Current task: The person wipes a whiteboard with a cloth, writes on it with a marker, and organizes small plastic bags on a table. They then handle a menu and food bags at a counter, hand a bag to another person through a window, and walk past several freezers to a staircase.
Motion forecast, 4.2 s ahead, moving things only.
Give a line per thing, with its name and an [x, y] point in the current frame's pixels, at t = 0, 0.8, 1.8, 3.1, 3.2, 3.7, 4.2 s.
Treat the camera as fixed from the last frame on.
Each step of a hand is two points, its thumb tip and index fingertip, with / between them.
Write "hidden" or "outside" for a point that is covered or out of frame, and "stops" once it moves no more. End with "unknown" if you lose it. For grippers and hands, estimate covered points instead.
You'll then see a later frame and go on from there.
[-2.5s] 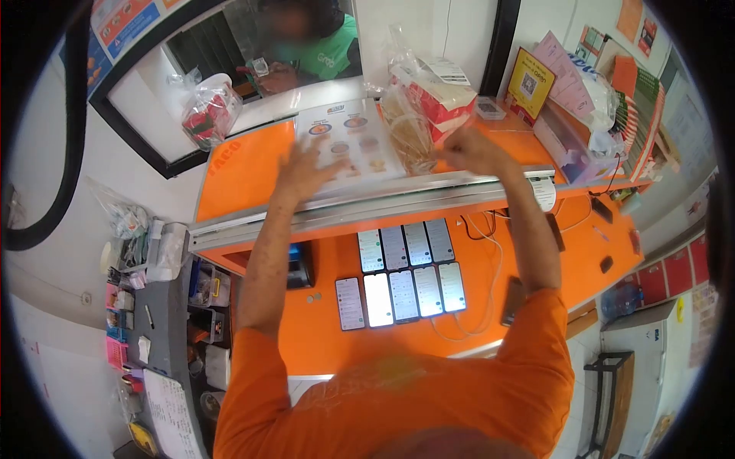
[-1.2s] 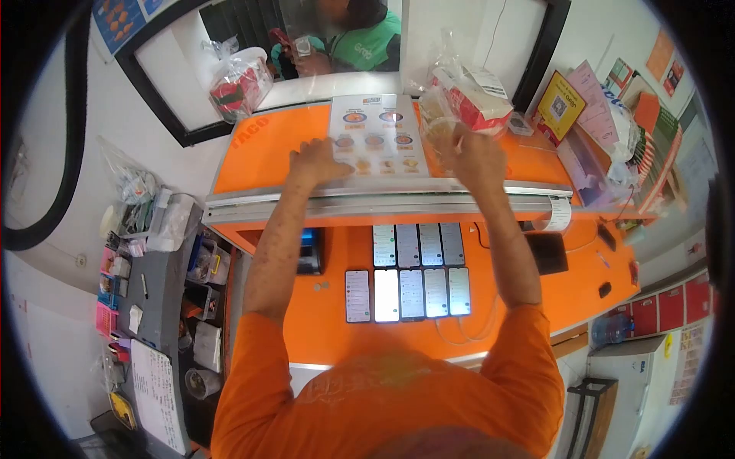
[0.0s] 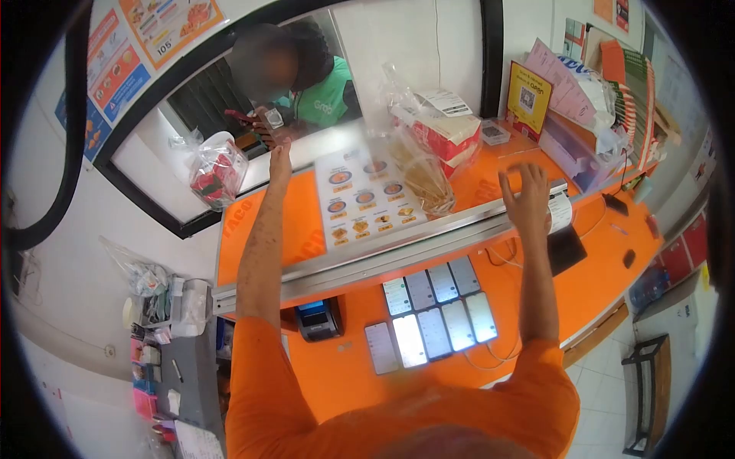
laminated food menu: [365, 195] [352, 178] [348, 224] stops
clear acrylic QR code stand: [494, 133] [494, 133] [494, 133] [499, 142] [498, 145] [519, 128] [529, 121]
left hand: [289, 140]/[281, 144] [317, 153]/[317, 155] [320, 205]/[296, 195] [297, 226]/[286, 209] [285, 255]/[276, 235] [262, 303]/[257, 283] [274, 332]/[269, 311]
right hand: [510, 173]/[518, 169] [517, 136]/[525, 141] [426, 185]/[423, 160] [531, 144]/[535, 144] [532, 148]/[531, 146] [545, 168]/[547, 150] [541, 162]/[540, 152]

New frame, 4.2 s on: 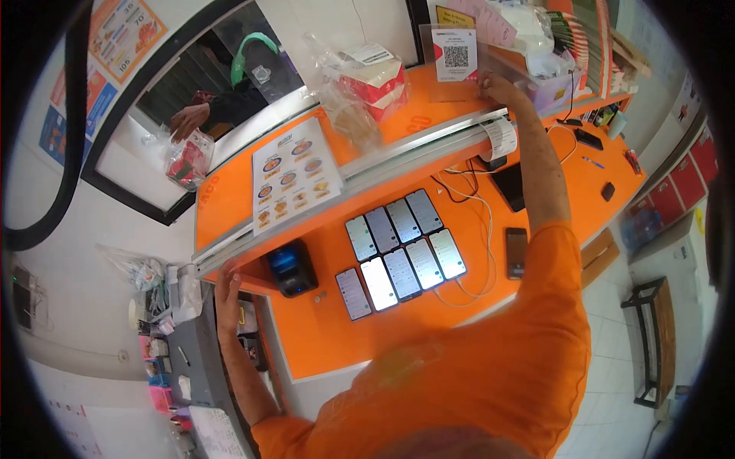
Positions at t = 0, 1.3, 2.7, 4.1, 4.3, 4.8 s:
laminated food menu: [294, 177] [294, 177] [294, 177] [302, 170] [296, 215] [286, 89]
clear bag of brown paper items: [349, 115] [349, 115] [353, 115] [391, 92] stops
bagged red and white food box: [372, 80] [366, 81] [419, 59] stops
clear acrylic QR code stand: [455, 55] [443, 30] stops
left hand: [235, 276]/[232, 260] outside [230, 361]/[249, 357] [264, 335]/[282, 324] [255, 249]/[280, 234] [252, 161]/[227, 142]
right hand: [478, 93]/[477, 84] [342, 75]/[352, 45] [337, 117]/[329, 108] [316, 201]/[289, 199] [315, 249]/[284, 256] [322, 119]/[326, 90]

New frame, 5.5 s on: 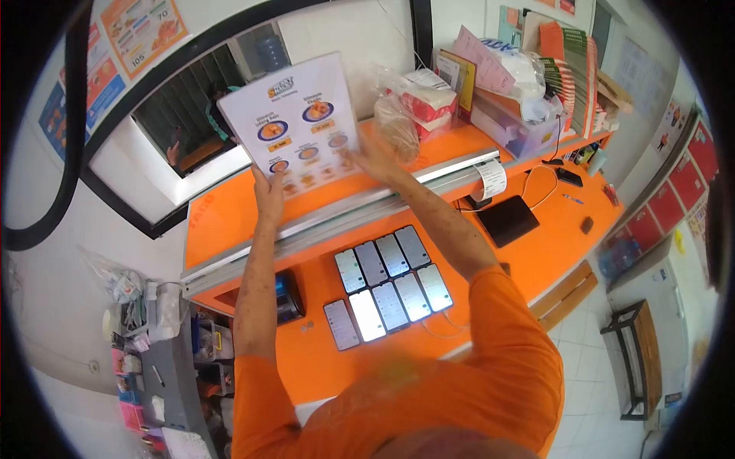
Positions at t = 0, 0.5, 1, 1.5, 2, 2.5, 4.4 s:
laminated food menu: [297, 126] [335, 168] [298, 199] hidden hidden hidden hidden
left hand: [279, 165]/[266, 156] [320, 176]/[304, 185] [272, 309]/[265, 305] outside outside outside unknown
right hand: [345, 154]/[348, 125] [365, 163]/[372, 159] [327, 214]/[327, 201] [362, 453]/[353, 449] outside outside unknown

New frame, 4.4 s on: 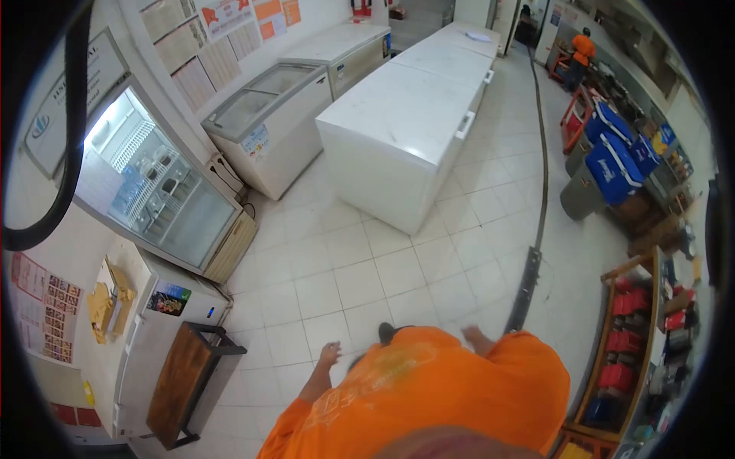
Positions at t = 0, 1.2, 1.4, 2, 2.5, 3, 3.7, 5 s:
left hand: [338, 340]/[337, 342] [260, 136]/[261, 138] [271, 101]/[272, 104] [342, 53]/[343, 54] [354, 44]/[354, 46] [377, 35]/[373, 34] stops
right hand: [457, 329]/[461, 332] [410, 152]/[413, 167] [400, 147]/[401, 161] [405, 120]/[406, 127] [421, 56]/[430, 59] [437, 51]/[444, 54] [443, 54]/[450, 57] [416, 52]/[423, 52]

